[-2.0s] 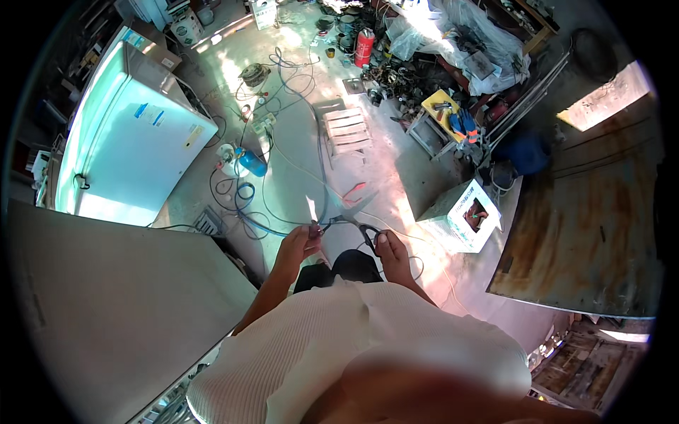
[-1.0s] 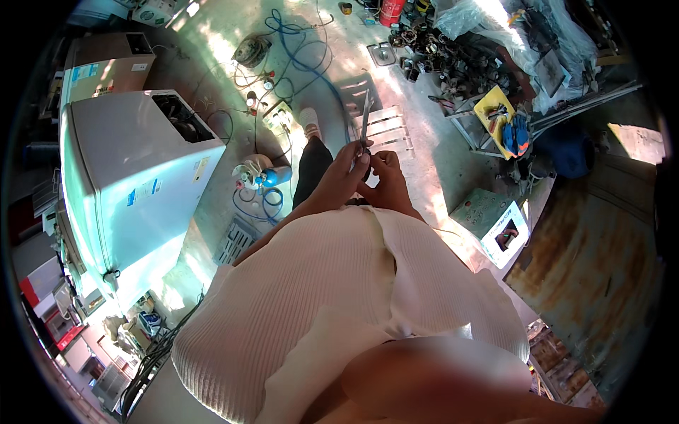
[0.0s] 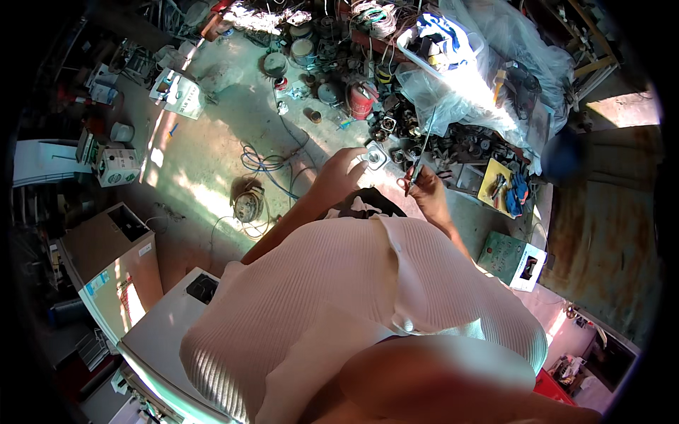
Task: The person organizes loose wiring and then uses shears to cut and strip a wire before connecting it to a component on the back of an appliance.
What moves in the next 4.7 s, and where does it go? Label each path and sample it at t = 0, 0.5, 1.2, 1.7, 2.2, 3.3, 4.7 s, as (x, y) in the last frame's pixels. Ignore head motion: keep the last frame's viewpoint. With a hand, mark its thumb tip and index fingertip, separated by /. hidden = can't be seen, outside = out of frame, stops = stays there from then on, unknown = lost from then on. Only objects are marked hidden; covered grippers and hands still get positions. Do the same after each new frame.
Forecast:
large black-handled shears: (417, 167) (448, 134) (407, 112) (416, 98) (424, 101) (407, 91) (404, 92)
green-handled pliers: hidden hidden (382, 14) (383, 0) (459, 31) (446, 17) (446, 17)
left hand: (366, 166)/(364, 151) (337, 59)/(338, 57) (380, 35)/(380, 16) (380, 13)/(376, 6) (461, 46)/(457, 41) (377, 26)/(374, 23) (344, 12)/(347, 12)
right hand: (400, 183)/(407, 176) (435, 135)/(437, 142) (382, 109)/(387, 116) (393, 91)/(396, 102) (399, 96)/(404, 105) (386, 87)/(392, 95) (384, 88)/(391, 95)

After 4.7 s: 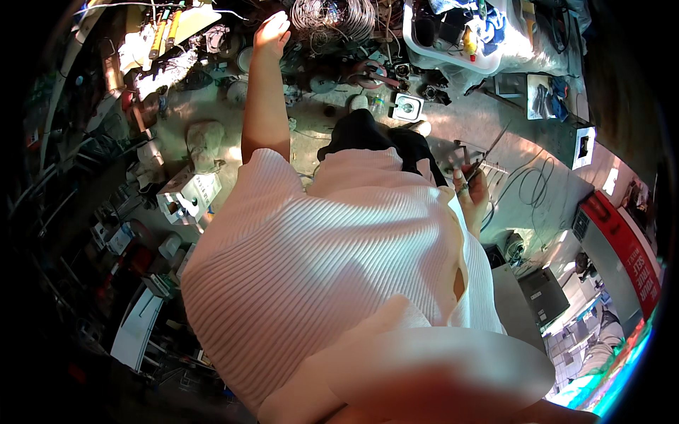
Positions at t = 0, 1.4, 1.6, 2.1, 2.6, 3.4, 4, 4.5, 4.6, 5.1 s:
large black-handled shears: (477, 164) (486, 71) (488, 24) (473, 13) hidden hidden hidden hidden hidden hidden
coil of black wire: (332, 15) (332, 15) (333, 11) (334, 4) (336, 12) (335, 5) (380, 12) (375, 48) (372, 51) (373, 45)
left hand: (280, 20)/(280, 13) (291, 19)/(277, 23) (316, 14)/(304, 20) (319, 9)/(313, 12) (299, 14)/(314, 10) outside (242, 11)/outside (356, 9)/outside (363, 7)/(354, 1) (311, 5)/(316, 12)
right hand: (457, 173)/(463, 168) (473, 83)/(486, 86) (489, 29)/(497, 39) (458, 10)/(462, 3) (372, 51)/outside (370, 34)/outside (436, 20)/(421, 14) (417, 45)/(409, 41) (409, 50)/(404, 39) (401, 50)/(402, 31)

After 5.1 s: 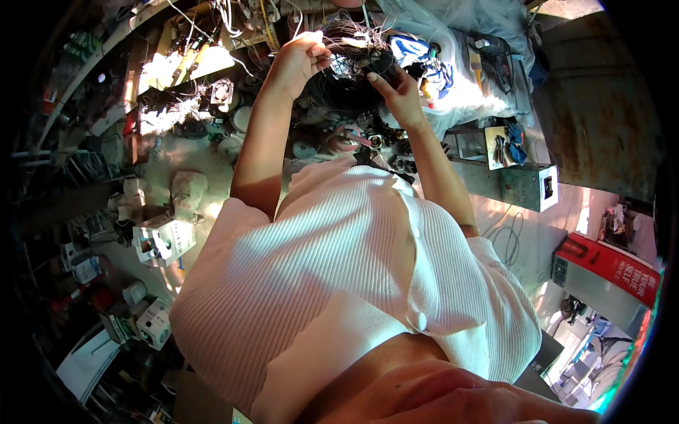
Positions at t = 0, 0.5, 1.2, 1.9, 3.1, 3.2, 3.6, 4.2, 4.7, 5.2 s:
coil of black wire: (351, 70) (354, 75) (363, 81) (376, 75) (366, 85) (366, 87) (370, 82) (371, 79) (380, 86) (398, 94)
short piece of thin black wire: hidden hidden hidden hidden hidden hidden hidden hidden (351, 34) (296, 35)
left hand: (315, 37)/(318, 42) (326, 31)/(321, 27) (320, 40)/(323, 45) (306, 46)/(303, 53) (347, 32)/(347, 27) (353, 40)/(353, 29) (346, 49)/(342, 44) (336, 37)/(335, 28) (334, 20)/(332, 17) (256, 37)/(259, 37)
right hand: (370, 76)/(372, 68) (369, 83)/(375, 74) (381, 80)/(383, 72) (397, 75)/(400, 73) (383, 87)/(391, 77) (386, 87)/(391, 77) (394, 83)/(397, 75) (400, 92)/(399, 76) (400, 97)/(405, 86) (416, 94)/(416, 89)

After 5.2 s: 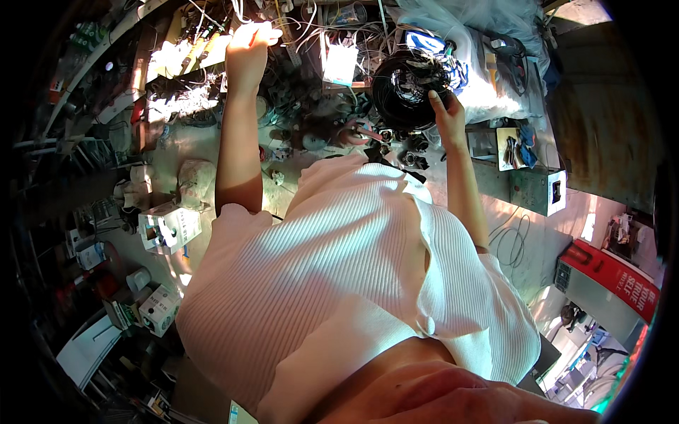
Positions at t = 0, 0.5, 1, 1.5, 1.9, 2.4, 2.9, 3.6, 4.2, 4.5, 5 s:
large black-handled shears: hidden hidden hidden hidden (463, 78) (473, 76) (494, 196) (526, 278) (545, 282) (569, 265) (569, 271)
coil of black wire: (412, 90) (347, 60) (355, 58) (355, 58) (355, 58) (355, 58) (355, 58) (355, 58) hidden hidden hidden
short piece of thin black wire: (308, 26) (294, 81) (339, 77) (405, 84) (354, 78) (357, 86) (480, 136) (525, 264) (543, 268) (570, 252) (574, 258)
left hand: (267, 27)/(269, 27) (257, 80)/(261, 81) (312, 75)/(313, 75) (369, 64)/(367, 62) (307, 55)/(307, 55) (311, 69)/(314, 68) (443, 95)/(446, 94) (526, 245)/(527, 247) (543, 249)/(543, 253) (571, 231)/(570, 234) (580, 238)/(579, 240)
right hand: (430, 91)/(430, 86) (361, 56)/(360, 59) (366, 78)/(358, 70) (438, 97)/(429, 92) (457, 73)/(465, 75) (470, 75)/(476, 86) (485, 199)/(479, 197) (533, 279)/(532, 271) (546, 287)/(547, 283) (570, 271)/(571, 266) (569, 279)/(569, 275)

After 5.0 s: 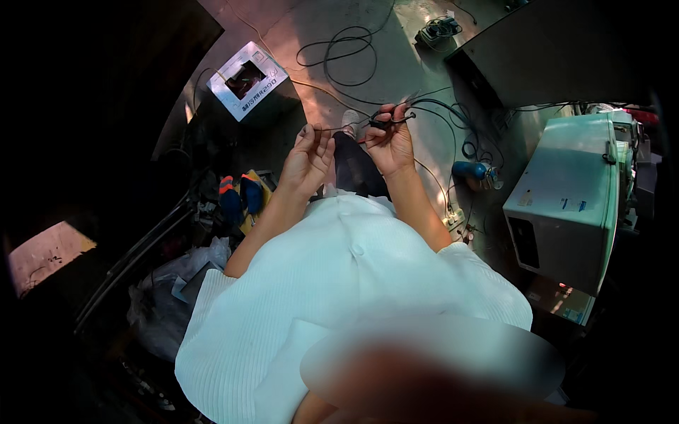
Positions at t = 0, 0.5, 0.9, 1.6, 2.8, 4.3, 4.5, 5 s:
large black-handled shears: (390, 119) outside outside outside outside outside outside outside
short piece of thin black wire: (359, 123) outside outside outside outside outside outside outside
left hand: (307, 127)/(312, 125) outside outside outside outside outside outside outside
right hand: (406, 105)/(396, 108) (393, 0)/(398, 5) outside outside outside outside outside outside

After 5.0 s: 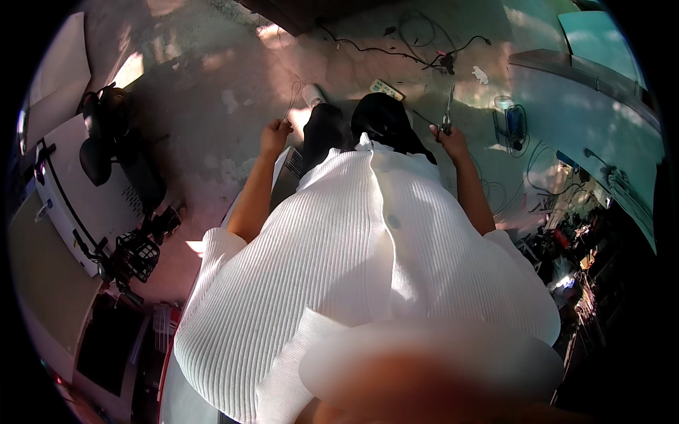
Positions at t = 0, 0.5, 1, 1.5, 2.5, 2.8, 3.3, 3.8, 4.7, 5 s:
large black-handled shears: (447, 119) (445, 146) (403, 113) (415, 134) (401, 73) (396, 66) stops
short piece of thin black wire: (293, 99) (283, 78) hidden hidden (361, 24) (366, 20) (356, 18) (361, 30) (358, 28) (354, 28)
left hand: (286, 119)/(289, 125) (274, 97)/(277, 103) (302, 115)/(299, 116) (326, 133)/(322, 135) (367, 41)/(369, 40) (362, 33)/(364, 32) (340, 27)/(338, 27) (338, 26)/(334, 25) (333, 34)/(331, 35) (340, 36)/(338, 38)
right hand: (430, 128)/(439, 137) (427, 153)/(436, 164) (403, 131)/(413, 122) (419, 158)/(423, 152) (408, 80)/(410, 78) (378, 28)/(374, 30) (370, 22)/(365, 25) (382, 27)/(379, 29) (386, 22)/(388, 26) (369, 20)/(368, 14)

